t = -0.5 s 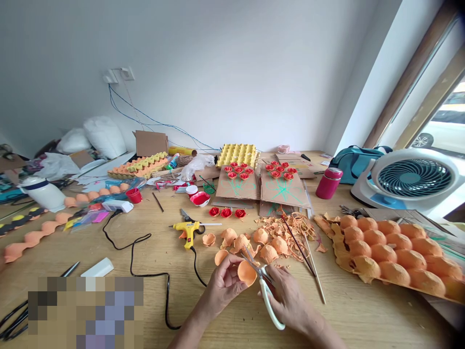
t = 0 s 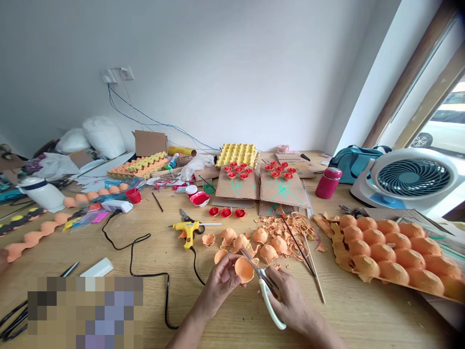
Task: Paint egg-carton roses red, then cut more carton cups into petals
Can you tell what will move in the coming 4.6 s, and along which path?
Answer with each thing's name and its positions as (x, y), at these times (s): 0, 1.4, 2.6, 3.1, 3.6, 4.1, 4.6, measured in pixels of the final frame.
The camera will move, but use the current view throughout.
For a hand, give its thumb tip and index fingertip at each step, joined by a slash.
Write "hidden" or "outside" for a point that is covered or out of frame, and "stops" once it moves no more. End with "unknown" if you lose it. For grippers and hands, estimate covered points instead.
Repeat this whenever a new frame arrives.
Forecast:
white-handled scissors: (262, 281) (266, 276) (277, 267) (272, 266) (272, 267) (266, 279) (267, 277)
orange egg-carton cup: (244, 269) (222, 258) (215, 255) stops
orange egg-carton cup: (229, 237) (229, 237) (229, 237) (229, 237) (231, 235) (226, 218) (224, 238)
left hand: (241, 277)/(244, 263) (223, 262)/(225, 248) (219, 258)/(220, 243) (239, 252)/(246, 239) (227, 237)/(232, 227) (228, 223)/(224, 215) (218, 236)/(221, 239)
right hand: (262, 287)/(272, 294) (263, 282)/(274, 290) (270, 270)/(276, 279) (271, 272)/(282, 281) (272, 272)/(282, 281) (269, 284)/(276, 293) (270, 287)/(274, 291)

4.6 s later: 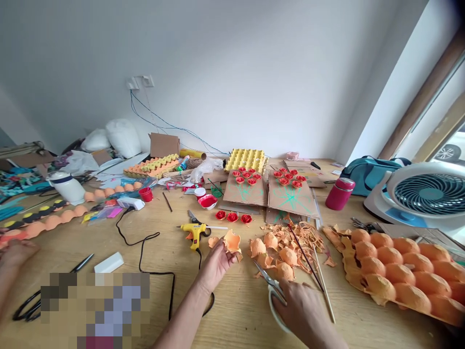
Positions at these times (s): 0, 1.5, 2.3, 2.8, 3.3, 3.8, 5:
orange egg-carton cup: (232, 242) (243, 256) (249, 261) (245, 261) (252, 271) (251, 272) (250, 276)
left hand: (226, 240)/(228, 243) (235, 254)/(246, 256) (241, 259)/(248, 252) (237, 259)/(241, 250) (244, 269)/(249, 259) (242, 268)/(247, 258) (244, 266)/(246, 266)
right hand: (275, 298)/(279, 302) (267, 286)/(274, 295) (271, 287)/(273, 292) (266, 296)/(272, 296) (265, 299)/(270, 294) (267, 296)/(278, 303) (265, 298)/(277, 305)

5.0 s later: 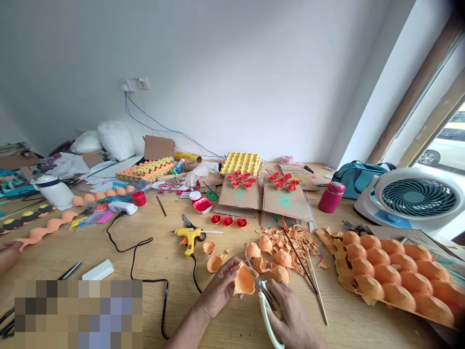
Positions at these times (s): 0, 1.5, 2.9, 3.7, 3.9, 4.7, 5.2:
white-handled scissors: (262, 293) (278, 274) (262, 288) stops
orange egg-carton cup: (244, 281) (257, 298) (238, 259) (247, 273) (247, 271) (245, 268) (245, 268)
left hand: (239, 271)/(241, 271) (256, 314)/(260, 307) (243, 270)/(235, 252) (245, 284)/(246, 260) (243, 283)/(246, 259) (244, 280)/(243, 262) (245, 278)/(241, 262)
right hand: (260, 303)/(271, 310) (267, 288)/(267, 282) (260, 300)/(266, 301) (263, 300)/(265, 295) (263, 299)/(269, 302) (261, 302)/(263, 296) (261, 297)/(271, 305)

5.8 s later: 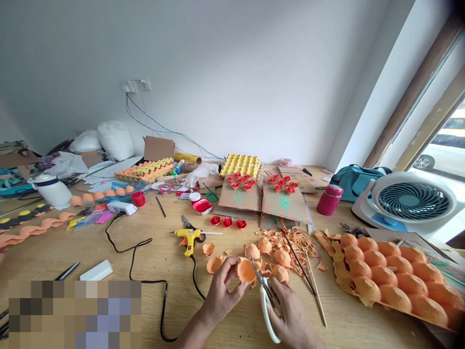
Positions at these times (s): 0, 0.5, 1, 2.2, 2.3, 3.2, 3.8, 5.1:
left hand: (245, 283)/(243, 266) (246, 283)/(244, 266) (246, 279)/(243, 265) (234, 264)/(241, 258) (234, 263)/(240, 258) (240, 271)/(246, 267) (241, 276)/(241, 261) (243, 276)/(244, 263)

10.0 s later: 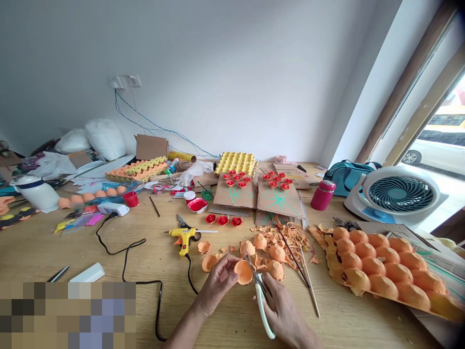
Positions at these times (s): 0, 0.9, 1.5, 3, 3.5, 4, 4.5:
white-handled scissors: (259, 286) (263, 278) (263, 282) (263, 278) (270, 274) (271, 276) (270, 279)
orange egg-carton cup: (243, 271) (228, 253) (208, 258) (210, 262) (210, 262) (210, 262) (212, 266)
left hand: (239, 274)/(243, 266) (222, 256)/(224, 241) (207, 263)/(208, 248) unknown
right hand: (255, 294)/(260, 297) (258, 284)/(267, 296) (257, 289)/(266, 300) (261, 287)/(267, 297) (263, 281)/(273, 291) (266, 283)/(274, 294) (264, 287)/(271, 295)

